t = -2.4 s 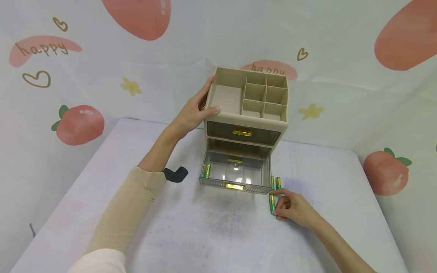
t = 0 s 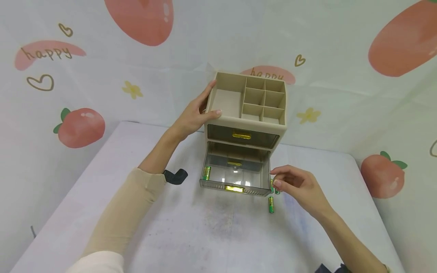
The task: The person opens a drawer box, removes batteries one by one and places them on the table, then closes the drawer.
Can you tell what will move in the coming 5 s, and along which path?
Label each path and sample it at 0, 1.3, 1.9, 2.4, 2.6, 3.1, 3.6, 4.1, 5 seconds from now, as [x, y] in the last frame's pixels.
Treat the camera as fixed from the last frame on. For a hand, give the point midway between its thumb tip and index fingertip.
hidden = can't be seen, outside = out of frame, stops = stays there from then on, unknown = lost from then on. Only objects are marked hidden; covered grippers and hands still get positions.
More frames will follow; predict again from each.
right hand: [272, 181] [231, 170] [222, 168] [214, 170] [213, 171] [209, 172] [207, 173] stops

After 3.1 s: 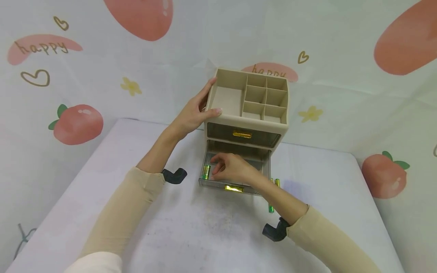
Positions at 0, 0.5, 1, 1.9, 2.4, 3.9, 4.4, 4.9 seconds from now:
green and gold battery: [206, 172] [206, 172] [207, 170] [206, 169] [211, 164] [247, 165] [265, 169] [276, 176]
right hand: [208, 172] [206, 173] [205, 172] [205, 171] [208, 167] [246, 169] [264, 172] [276, 178]

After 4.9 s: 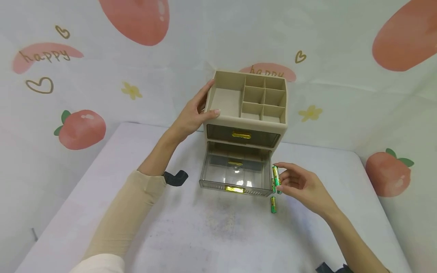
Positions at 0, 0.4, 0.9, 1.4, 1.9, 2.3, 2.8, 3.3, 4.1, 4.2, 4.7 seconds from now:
green and gold battery: [276, 176] [276, 181] [281, 188] [283, 195] [282, 200] [282, 204] stops
right hand: [276, 178] [276, 183] [282, 191] [284, 197] [282, 203] [282, 206] [280, 206] [279, 206] [279, 204] [277, 205] [264, 212]

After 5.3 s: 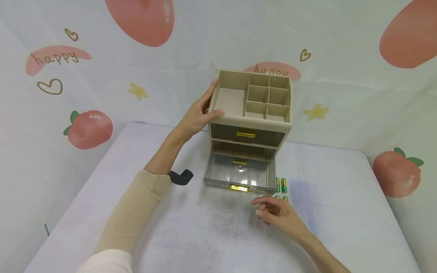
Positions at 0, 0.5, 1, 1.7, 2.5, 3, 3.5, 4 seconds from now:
clear drawer with gold handle: [240, 174] [240, 174] [240, 174] [240, 173] [240, 168] [241, 162] [242, 157] [242, 154]
right hand: [254, 211] [246, 206] [237, 200] [234, 190] [234, 183] [234, 175] [235, 166] [237, 159]

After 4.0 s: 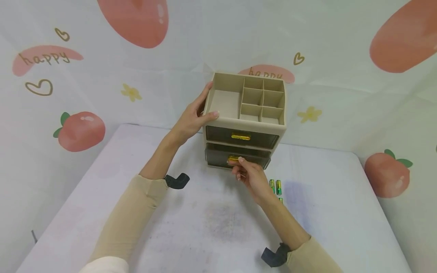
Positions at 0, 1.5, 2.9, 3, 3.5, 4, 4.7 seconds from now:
right hand: [232, 161] [230, 158] [231, 169] [232, 168] [232, 166] [232, 166] [232, 172]

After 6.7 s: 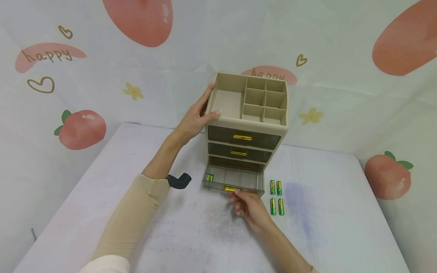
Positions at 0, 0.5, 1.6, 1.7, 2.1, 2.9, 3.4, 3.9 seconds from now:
right hand: [229, 194] [229, 200] [227, 205] [226, 207] [221, 212] [217, 205] [218, 193] [218, 184]

